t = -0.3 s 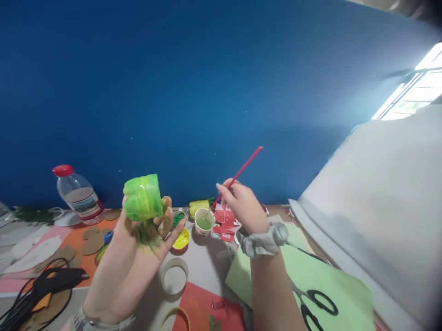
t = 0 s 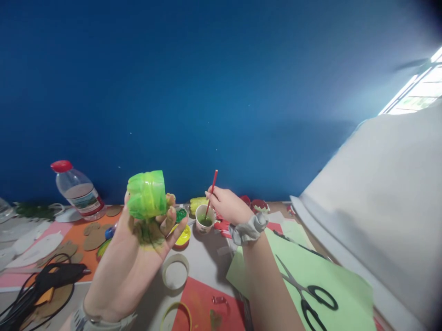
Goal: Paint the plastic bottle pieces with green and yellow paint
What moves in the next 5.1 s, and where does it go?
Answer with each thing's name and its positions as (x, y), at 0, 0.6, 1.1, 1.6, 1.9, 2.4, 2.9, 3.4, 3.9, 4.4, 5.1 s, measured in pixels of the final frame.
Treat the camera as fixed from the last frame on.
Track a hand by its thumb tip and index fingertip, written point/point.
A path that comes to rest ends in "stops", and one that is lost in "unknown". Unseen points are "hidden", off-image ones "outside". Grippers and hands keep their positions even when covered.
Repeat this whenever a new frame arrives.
green and yellow painted bottle base: (147, 194) (142, 193) (135, 192) stops
red paintbrush: (211, 194) (211, 195) (207, 195) (212, 193) (225, 184) (227, 184) (219, 184) (217, 186) (218, 186) (218, 193) (221, 187)
left hand: (137, 202)/(156, 190) (133, 202)/(152, 189) (127, 201)/(148, 190) (128, 200)/(148, 189) (126, 200)/(144, 190) (127, 199)/(144, 190) (124, 197)/(145, 190) (126, 197)/(146, 189) (129, 197)/(145, 190) (129, 196)/(145, 190) (128, 193)/(150, 186)
right hand: (204, 193)/(208, 199) (200, 199)/(206, 201) (200, 199)/(205, 201) (202, 195)/(207, 197) (217, 180)/(219, 189) (221, 177)/(221, 187) (212, 182)/(215, 190) (211, 184)/(213, 191) (212, 186)/(212, 189) (215, 195)/(213, 200) (215, 188)/(215, 195)

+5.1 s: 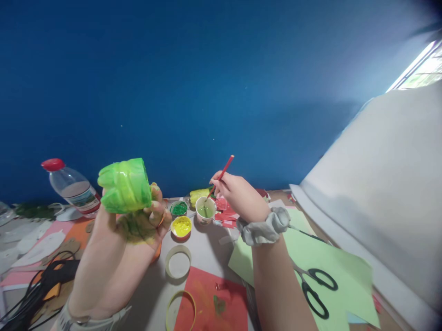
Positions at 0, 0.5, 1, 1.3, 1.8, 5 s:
red paintbrush: (220, 178) (220, 178) (222, 179) (222, 179) (223, 179) (221, 189)
right hand: (214, 179)/(214, 187) (211, 178)/(215, 188) (215, 180)/(217, 188) (213, 178)/(217, 186) (216, 178)/(216, 183) (213, 190)/(221, 199)

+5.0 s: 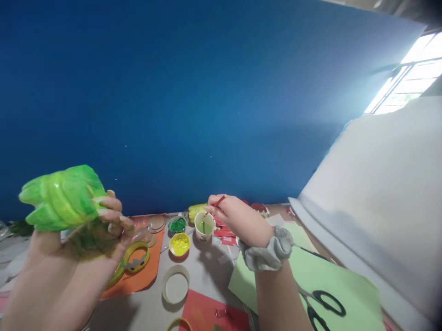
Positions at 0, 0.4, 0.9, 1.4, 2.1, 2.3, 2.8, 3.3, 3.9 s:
red paintbrush: (215, 205) (217, 207) (219, 209) (221, 211) (218, 205) (216, 207) (215, 209) (215, 214) (217, 217)

